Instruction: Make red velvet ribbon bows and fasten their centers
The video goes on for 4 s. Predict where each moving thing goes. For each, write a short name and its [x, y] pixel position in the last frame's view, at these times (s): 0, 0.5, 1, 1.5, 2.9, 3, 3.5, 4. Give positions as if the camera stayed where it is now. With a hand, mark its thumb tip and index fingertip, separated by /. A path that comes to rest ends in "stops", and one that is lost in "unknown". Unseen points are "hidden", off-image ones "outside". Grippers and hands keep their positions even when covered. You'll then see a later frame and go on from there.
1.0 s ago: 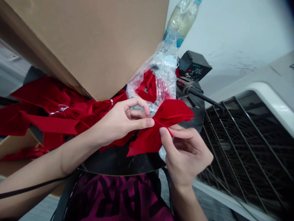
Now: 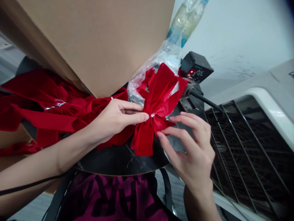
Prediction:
red velvet ribbon bow: [153, 115] [153, 116] [154, 123] [153, 124] [150, 123] [150, 122] [150, 128] [146, 130]
left hand: [150, 120]/[150, 115] [154, 117]/[152, 120] [156, 125]/[148, 124] [153, 123]/[149, 125] [151, 121]/[144, 128] [150, 121]/[144, 129] [154, 130]/[145, 130] [151, 133]/[146, 133]
right hand: [160, 136]/[163, 130] [152, 135]/[155, 139] [163, 117]/[162, 119] [164, 138]/[160, 131] [170, 129]/[168, 126] [166, 135]/[165, 130] [161, 138]/[153, 133] [153, 135]/[149, 132]

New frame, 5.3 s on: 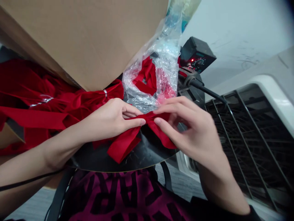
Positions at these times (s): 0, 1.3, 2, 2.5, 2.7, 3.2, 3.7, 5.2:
red velvet ribbon bow: [147, 122] [145, 107] [146, 107] [145, 110] [144, 110] [142, 113] stops
black soldering iron: [202, 88] [202, 88] [202, 88] [205, 85] [229, 94] [185, 125] [175, 124] [169, 125]
left hand: [144, 123]/[148, 125] [145, 104]/[144, 97] [146, 107]/[148, 106] [144, 111]/[148, 107] [143, 112]/[147, 109] [139, 118]/[144, 112] stops
right hand: [154, 123]/[151, 119] [145, 115]/[144, 115] [195, 99]/[194, 98] [200, 82]/[203, 81] [225, 90]/[226, 91] [180, 125]/[181, 121] [172, 123]/[173, 121] [168, 126]/[168, 125]

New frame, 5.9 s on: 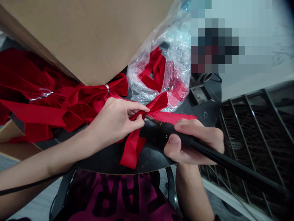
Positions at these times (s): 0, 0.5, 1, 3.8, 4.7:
red velvet ribbon bow: [145, 114] [145, 114] [145, 113] [188, 115] hidden
black soldering iron: [184, 139] [182, 137] [275, 120] hidden [222, 80]
left hand: [140, 118]/[150, 112] [141, 119]/[150, 112] [142, 118]/[148, 111] outside [155, 97]/[149, 74]
right hand: [171, 130]/[173, 130] [170, 129]/[169, 127] outside/[293, 114] unknown

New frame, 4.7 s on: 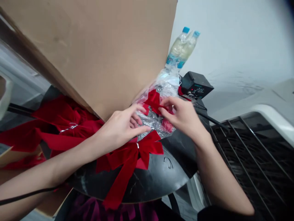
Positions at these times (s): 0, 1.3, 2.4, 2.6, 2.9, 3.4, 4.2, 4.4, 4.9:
red velvet ribbon bow: [137, 147] [141, 141] [152, 132] stops
short red velvet strip: [153, 101] [151, 140] [153, 130] stops
left hand: [153, 130]/[148, 112] [144, 146]/[142, 142] [151, 132]/[147, 129] [149, 130]/[148, 126] [150, 130]/[147, 127] [148, 131]/[146, 127] [148, 129]/[148, 126] stops
right hand: [161, 110]/[159, 109] [158, 146]/[157, 143] [155, 135]/[159, 133] [154, 134]/[157, 131] [156, 134]/[159, 133] [154, 135]/[160, 137] [155, 134]/[159, 132] [156, 133]/[159, 132] [154, 133]/[157, 133]

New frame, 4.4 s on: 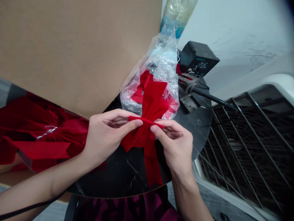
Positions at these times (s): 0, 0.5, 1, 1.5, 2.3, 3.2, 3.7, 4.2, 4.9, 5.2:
red velvet ribbon bow: [147, 123] [147, 124] [147, 122] [150, 122] [152, 129] [143, 135] [140, 128] [140, 127] [141, 130] [139, 135]
short red velvet strip: [147, 122] [146, 122] [146, 121] [149, 121] [151, 130] hidden hidden hidden hidden hidden
left hand: [141, 122]/[141, 117] [142, 122]/[141, 117] [141, 121]/[139, 117] [144, 121]/[131, 118] [148, 134]/[149, 124] [146, 135]/[145, 137] [144, 132]/[135, 126] [142, 126]/[137, 124] [143, 127]/[140, 122] [142, 133]/[135, 117]
right hand: [151, 126]/[154, 124] [149, 126]/[153, 125] [151, 126]/[157, 130] [155, 124]/[162, 130] [154, 130]/[161, 133] unknown

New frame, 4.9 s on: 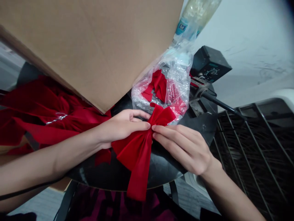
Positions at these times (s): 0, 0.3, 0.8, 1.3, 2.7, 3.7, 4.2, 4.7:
red velvet ribbon bow: [152, 127] [149, 132] [147, 134] [151, 135] [154, 131] [152, 119] [154, 120] [152, 119]
left hand: [153, 124]/[150, 119] [152, 129]/[145, 114] [153, 133]/[151, 116] [153, 138]/[153, 114] [157, 128]/[157, 113] [153, 121]/[144, 109] [153, 118]/[155, 117] [152, 118]/[151, 116]
right hand: [164, 141]/[154, 137] [160, 138]/[151, 135] [152, 134]/[148, 132] [154, 133]/[147, 128] [169, 136]/[162, 138] [154, 135]/[153, 126] [156, 130]/[152, 126] [211, 101]/[215, 98]

